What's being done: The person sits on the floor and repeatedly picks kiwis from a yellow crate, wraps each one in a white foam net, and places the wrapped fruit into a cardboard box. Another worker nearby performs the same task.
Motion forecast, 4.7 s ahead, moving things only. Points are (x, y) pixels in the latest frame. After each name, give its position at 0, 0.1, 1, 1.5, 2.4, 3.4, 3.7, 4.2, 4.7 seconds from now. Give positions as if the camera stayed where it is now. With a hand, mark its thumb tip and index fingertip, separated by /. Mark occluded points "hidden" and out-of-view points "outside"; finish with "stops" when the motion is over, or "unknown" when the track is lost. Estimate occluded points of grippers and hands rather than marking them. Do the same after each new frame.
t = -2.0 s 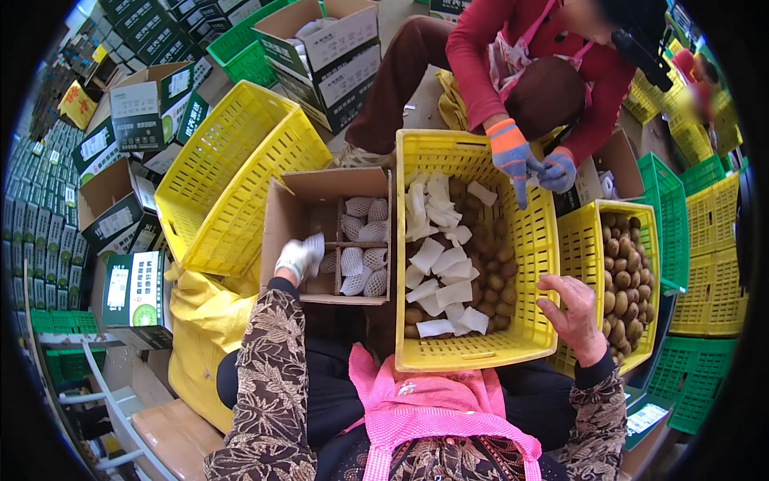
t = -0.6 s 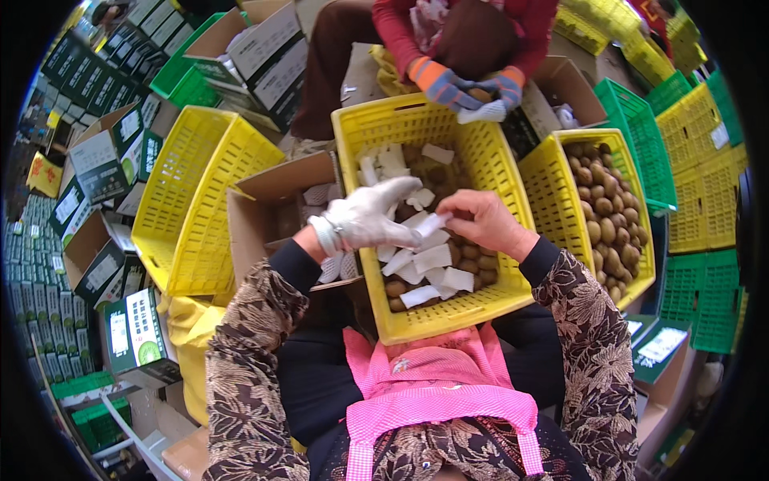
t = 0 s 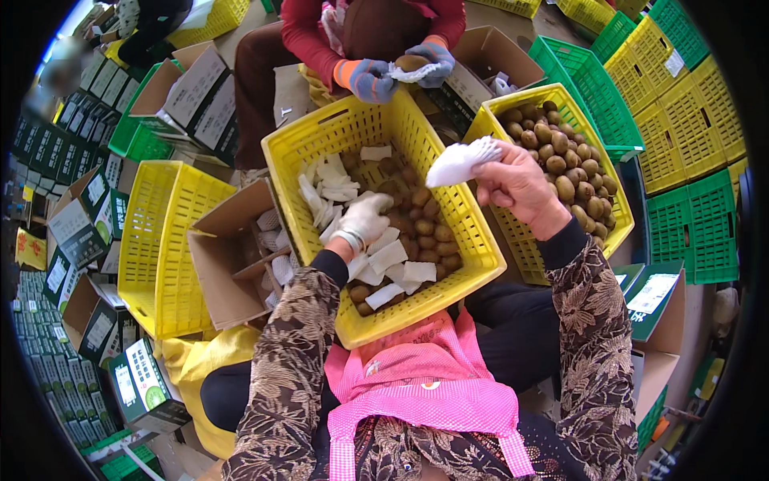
white foam net: (460, 162) (469, 162) (464, 184) (415, 211) (417, 200) (264, 292) (261, 292) hidden hidden
brown kiwi: hidden hidden (420, 207) (434, 217) (419, 204) (264, 292) (261, 292) hidden hidden
left hand: (384, 220)/(386, 200) (396, 225)/(394, 214) (422, 223)/(414, 186) (395, 205)/(382, 163) (386, 201)/(415, 176) (262, 287)/(252, 283) (270, 304)/(268, 301) (263, 297)/(262, 297) (270, 305)/(274, 307)
right hand: (469, 174)/(461, 166) (482, 168)/(472, 157) (461, 203)/(461, 185) (433, 224)/(428, 209) (424, 205)/(431, 161) (409, 239)/(396, 200) (406, 263)/(391, 242) (382, 250)/(370, 225) (377, 233)/(371, 217)

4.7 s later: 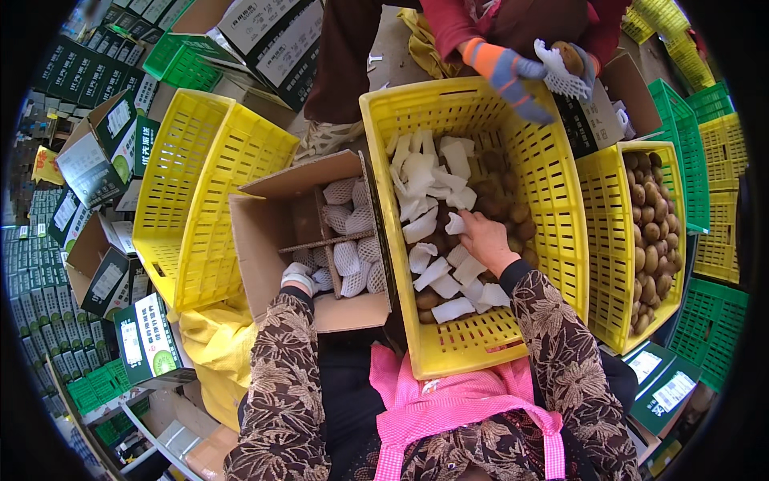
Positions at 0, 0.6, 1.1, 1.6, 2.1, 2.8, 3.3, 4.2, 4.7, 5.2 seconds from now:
white foam net: (455, 224) (523, 252) (582, 313) (593, 284) (603, 268) (610, 251) (617, 245) (575, 301) (591, 273) (410, 202)
brown kiwi: hidden hidden hidden hidden hidden hidden (559, 264) (581, 302) (584, 265) (412, 197)
left hand: (314, 266)/(316, 268) (445, 269)/(421, 208) (568, 308)/(566, 282) (570, 290)/(568, 270) (571, 264)/(566, 235) (497, 273)/(498, 243) (552, 297)/(559, 242) (559, 285)/(575, 267) (565, 262)/(580, 250) (427, 221)/(420, 194)
right hand: (467, 236)/(466, 216) (513, 255)/(512, 214) (599, 305)/(619, 268) (599, 281)/(610, 264) (602, 263)/(597, 256) (616, 255)/(607, 238) (602, 268)/(599, 233) (597, 311)/(578, 271) (587, 263)/(616, 238) (562, 289)/(585, 248)

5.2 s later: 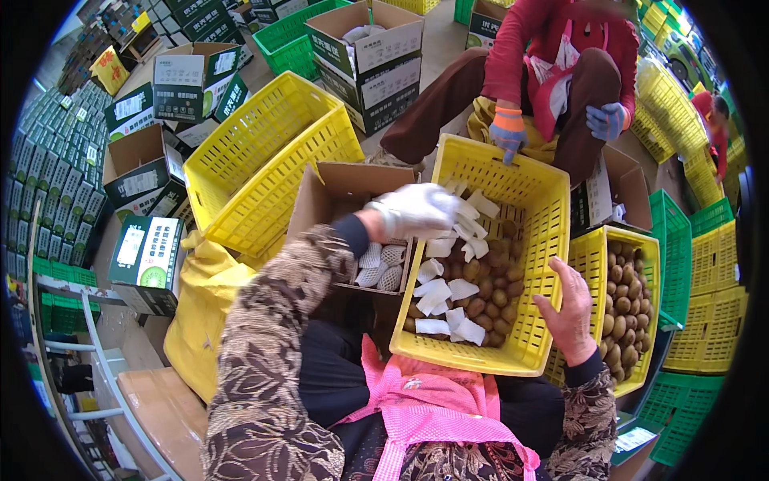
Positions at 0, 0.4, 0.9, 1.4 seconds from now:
white foam net: (442, 210) (331, 264) (333, 278) hidden
brown kiwi: (442, 210) (331, 264) (333, 278) hidden
left hand: (449, 228)/(447, 212) (332, 271)/(328, 267) (330, 286)/(328, 275) (331, 275)/(327, 273)
right hand: (537, 296)/(556, 259) (534, 297)/(541, 270) (526, 306)/(527, 287) (523, 302)/(525, 285)

